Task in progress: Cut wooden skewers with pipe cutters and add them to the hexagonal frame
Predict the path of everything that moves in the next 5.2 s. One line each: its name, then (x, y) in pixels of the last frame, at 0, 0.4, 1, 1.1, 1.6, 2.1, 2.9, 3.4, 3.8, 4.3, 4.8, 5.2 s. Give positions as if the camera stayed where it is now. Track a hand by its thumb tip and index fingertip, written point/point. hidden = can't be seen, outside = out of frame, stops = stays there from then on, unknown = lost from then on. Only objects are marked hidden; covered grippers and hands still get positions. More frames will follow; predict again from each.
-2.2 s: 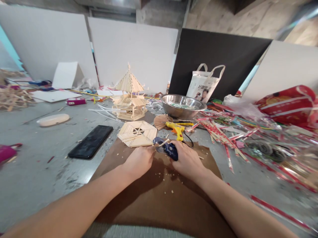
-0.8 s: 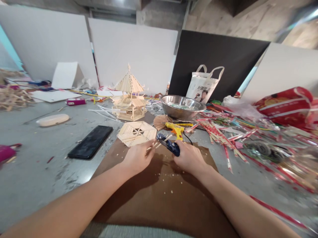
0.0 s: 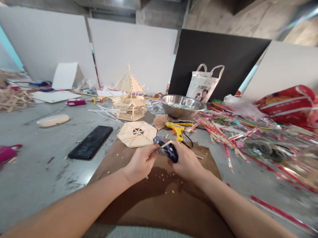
blue pipe cutter: (170, 152) (170, 154) (170, 155) (170, 155) (170, 155) (170, 155) (170, 154) (170, 158) (169, 154) (172, 156) (177, 143) (195, 134)
short wooden stick: (165, 145) (166, 147) (166, 148) (166, 148) (167, 148) (167, 149) (166, 148) (167, 150) (164, 147) (169, 153) (165, 151) (160, 146)
left hand: (160, 151)/(163, 155) (163, 154)/(166, 160) (163, 154)/(164, 162) (163, 154)/(162, 163) (163, 154)/(161, 164) (164, 154)/(158, 165) (163, 154)/(161, 162) (160, 156)/(159, 167) (161, 151)/(160, 160) (163, 157)/(157, 166) (160, 155)/(157, 166) (158, 151)/(158, 157)
right hand: (172, 160)/(167, 146) (173, 161)/(167, 148) (172, 162)/(166, 149) (172, 162)/(166, 149) (172, 161)/(167, 149) (172, 162)/(168, 151) (172, 161)/(168, 150) (171, 165)/(167, 155) (173, 162)/(169, 154) (174, 162)/(165, 144) (178, 149)/(175, 134) (191, 138)/(201, 132)

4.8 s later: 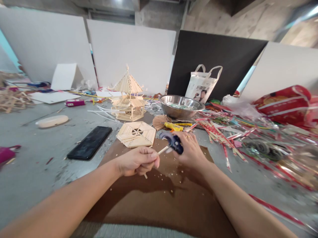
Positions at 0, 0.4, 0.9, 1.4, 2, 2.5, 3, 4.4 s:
blue pipe cutter: (175, 143) (193, 134) (189, 138) (194, 143) stops
short wooden stick: (163, 150) (159, 146) (160, 150) (159, 159) (161, 164) (159, 160) (153, 150) (148, 160)
left hand: (158, 154)/(155, 166) (157, 151)/(157, 156) (155, 152)/(151, 158) (157, 161)/(155, 164) (161, 166)/(160, 171) (159, 163)/(156, 167) (152, 152)/(151, 157) (143, 173)/(144, 162)
right hand: (176, 149)/(174, 134) (189, 138)/(199, 132) (183, 138)/(184, 133) (161, 160)/(165, 164) (162, 161)/(168, 173) (160, 159)/(164, 168) (164, 153)/(166, 157) (167, 149)/(168, 150)

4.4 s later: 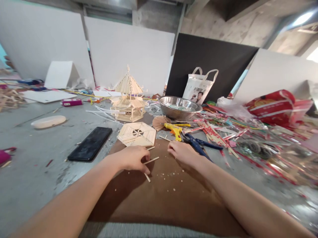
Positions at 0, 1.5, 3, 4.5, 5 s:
long wooden skewer: (168, 139) (168, 139) (168, 139) (175, 142) (172, 144)
short wooden stick: (152, 161) (151, 153) (159, 154) hidden hidden
short wooden skewer piece: (147, 177) (148, 151) (160, 150) hidden hidden
left hand: (148, 174)/(148, 163) (141, 154)/(142, 155) (151, 156)/(152, 155) (133, 138)/(134, 135) (146, 137)/(141, 137)
right hand: (169, 149)/(169, 150) (170, 150)/(168, 152) (164, 152)/(160, 145) (179, 145)/(176, 144) (179, 147)/(175, 146)

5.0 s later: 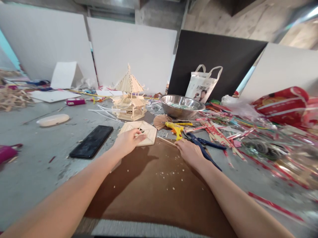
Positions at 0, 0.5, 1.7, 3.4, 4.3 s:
blue pipe cutter: (196, 141) (196, 141) (196, 141) (204, 134) (168, 147)
long wooden skewer: (172, 143) (159, 149) (165, 139) (155, 123) (173, 133)
left hand: (145, 136)/(141, 136) (155, 148)/(152, 151) (162, 158)/(160, 165) (151, 144)/(146, 153) (150, 147)/(150, 148)
right hand: (179, 146)/(175, 145) (169, 154)/(163, 152) (162, 152)/(158, 152) (203, 142)/(206, 132) (172, 154)/(169, 142)

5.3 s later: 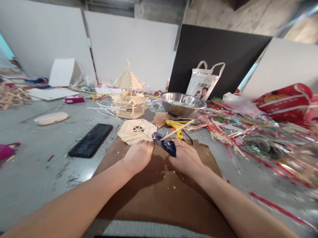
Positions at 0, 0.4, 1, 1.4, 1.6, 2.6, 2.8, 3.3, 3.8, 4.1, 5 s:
long wooden skewer: (175, 132) (174, 130) (172, 129) (172, 128) (171, 129) (173, 128) (166, 128) (164, 134) (164, 135) (164, 135) (166, 131)
left hand: (152, 148)/(151, 149) (153, 148)/(152, 150) (153, 149)/(152, 152) (154, 148)/(152, 152) (154, 149)/(152, 152) (160, 144)/(160, 150) (158, 142)/(154, 152) (158, 146)/(153, 158) (158, 146)/(153, 158) (158, 147)/(153, 159) (159, 144)/(155, 154)
right hand: (172, 154)/(171, 144) (172, 154)/(172, 146) (172, 155)/(172, 149) (172, 154)/(172, 149) (172, 154)/(172, 150) (171, 155)/(171, 151) (168, 153)/(168, 153) (167, 159)/(171, 166) (167, 159)/(171, 165) (167, 160)/(171, 166) (169, 160)/(169, 162)

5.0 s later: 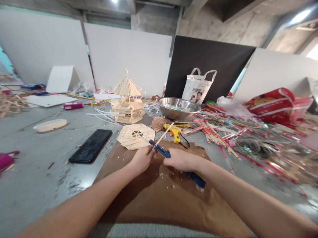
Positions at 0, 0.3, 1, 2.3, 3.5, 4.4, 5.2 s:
blue pipe cutter: (164, 152) (165, 151) (169, 152) (170, 154) (200, 131) (181, 142) (165, 155)
long wooden skewer: (163, 135) (166, 131) (172, 133) (172, 133) (170, 135) (155, 122) (169, 132)
left hand: (157, 148)/(154, 158) (157, 147)/(157, 154) (160, 151)/(158, 158) (159, 152)/(161, 161) (157, 149)/(159, 157) (150, 140)/(153, 146) (157, 147)/(156, 155)
right hand: (167, 163)/(168, 164) (168, 162)/(161, 151) (173, 166)/(162, 145) (172, 164)/(173, 164) (204, 139)/(210, 137) (184, 143)/(179, 145) (172, 160)/(169, 151)

